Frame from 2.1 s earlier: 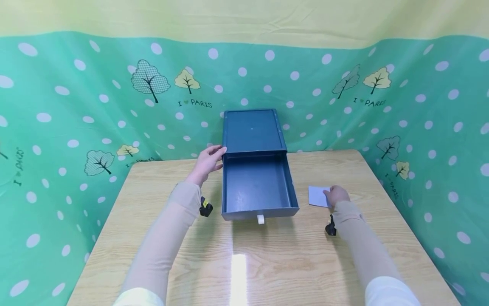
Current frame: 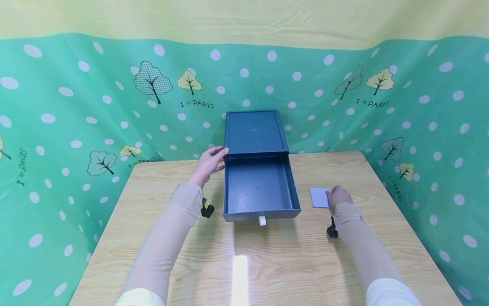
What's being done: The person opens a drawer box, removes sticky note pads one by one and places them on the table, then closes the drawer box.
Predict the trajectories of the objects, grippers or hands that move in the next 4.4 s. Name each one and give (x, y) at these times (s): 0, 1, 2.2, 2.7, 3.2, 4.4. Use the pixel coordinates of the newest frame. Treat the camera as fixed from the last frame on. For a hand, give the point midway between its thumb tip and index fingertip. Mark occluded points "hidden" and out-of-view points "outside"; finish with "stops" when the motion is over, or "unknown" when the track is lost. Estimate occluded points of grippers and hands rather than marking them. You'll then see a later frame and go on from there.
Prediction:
right hand: (329, 195) (333, 188) (320, 163) (310, 156) (291, 165) (263, 235)

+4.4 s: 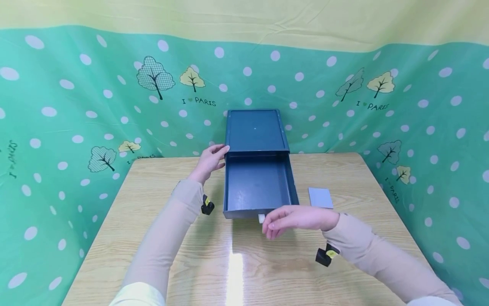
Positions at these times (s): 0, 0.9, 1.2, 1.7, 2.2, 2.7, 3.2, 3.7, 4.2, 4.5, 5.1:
right hand: (264, 233) (258, 233) (255, 232) (253, 230) (254, 230) (254, 229) (254, 224) (255, 217) (253, 213) (251, 212) (249, 209)

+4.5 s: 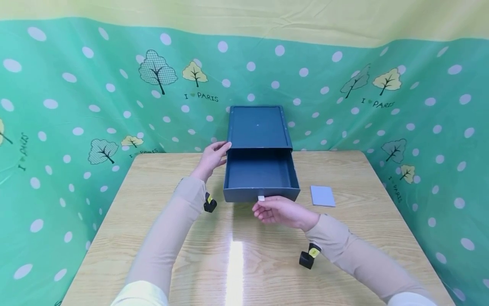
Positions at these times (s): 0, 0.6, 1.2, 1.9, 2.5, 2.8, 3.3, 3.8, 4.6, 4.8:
dark blue drawer with white pull tab: (261, 177) (260, 175) (260, 173) (261, 171) (261, 169) stops
right hand: (252, 209) (250, 206) (252, 200) (254, 195) (254, 191) (253, 190) (253, 188) (253, 185) (253, 180) (253, 179)

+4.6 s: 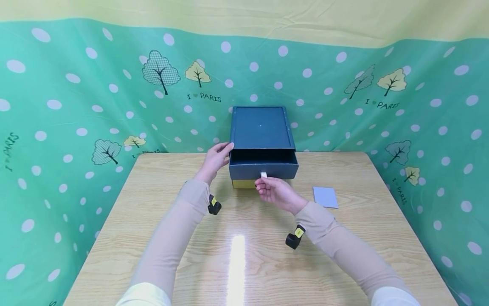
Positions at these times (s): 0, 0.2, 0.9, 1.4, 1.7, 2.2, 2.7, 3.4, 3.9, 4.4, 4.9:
right hand: (256, 181) (256, 180) (256, 175) (256, 173) (256, 171) (255, 168) (255, 165) (255, 164) (256, 164) (259, 165) (265, 175)

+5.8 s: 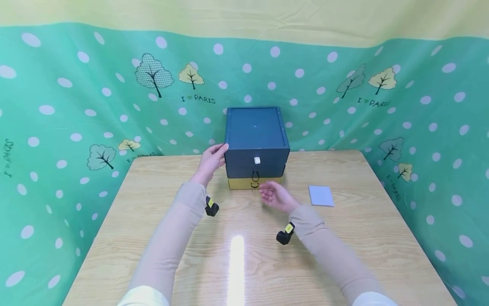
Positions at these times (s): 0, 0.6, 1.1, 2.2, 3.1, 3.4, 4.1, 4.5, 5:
right hand: (261, 185) (259, 181) (257, 174) (251, 179) (251, 181) (250, 182) (249, 186) stops

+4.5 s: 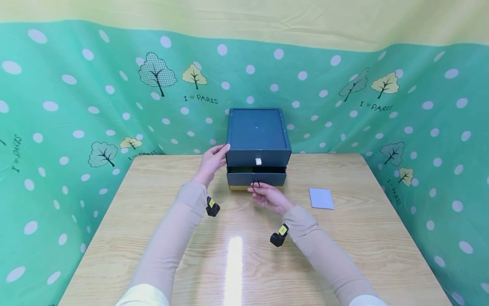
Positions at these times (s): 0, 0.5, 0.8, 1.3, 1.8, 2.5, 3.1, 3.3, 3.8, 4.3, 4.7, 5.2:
dark blue drawer with black loop handle: (257, 177) (257, 177) (257, 178) (257, 179) (257, 180) (258, 182) (258, 184) (258, 184) stops
right hand: (250, 187) (250, 189) (250, 190) (250, 192) (251, 195) (251, 200) (251, 201) (251, 202) (252, 205) (252, 207) (252, 210) (251, 212)

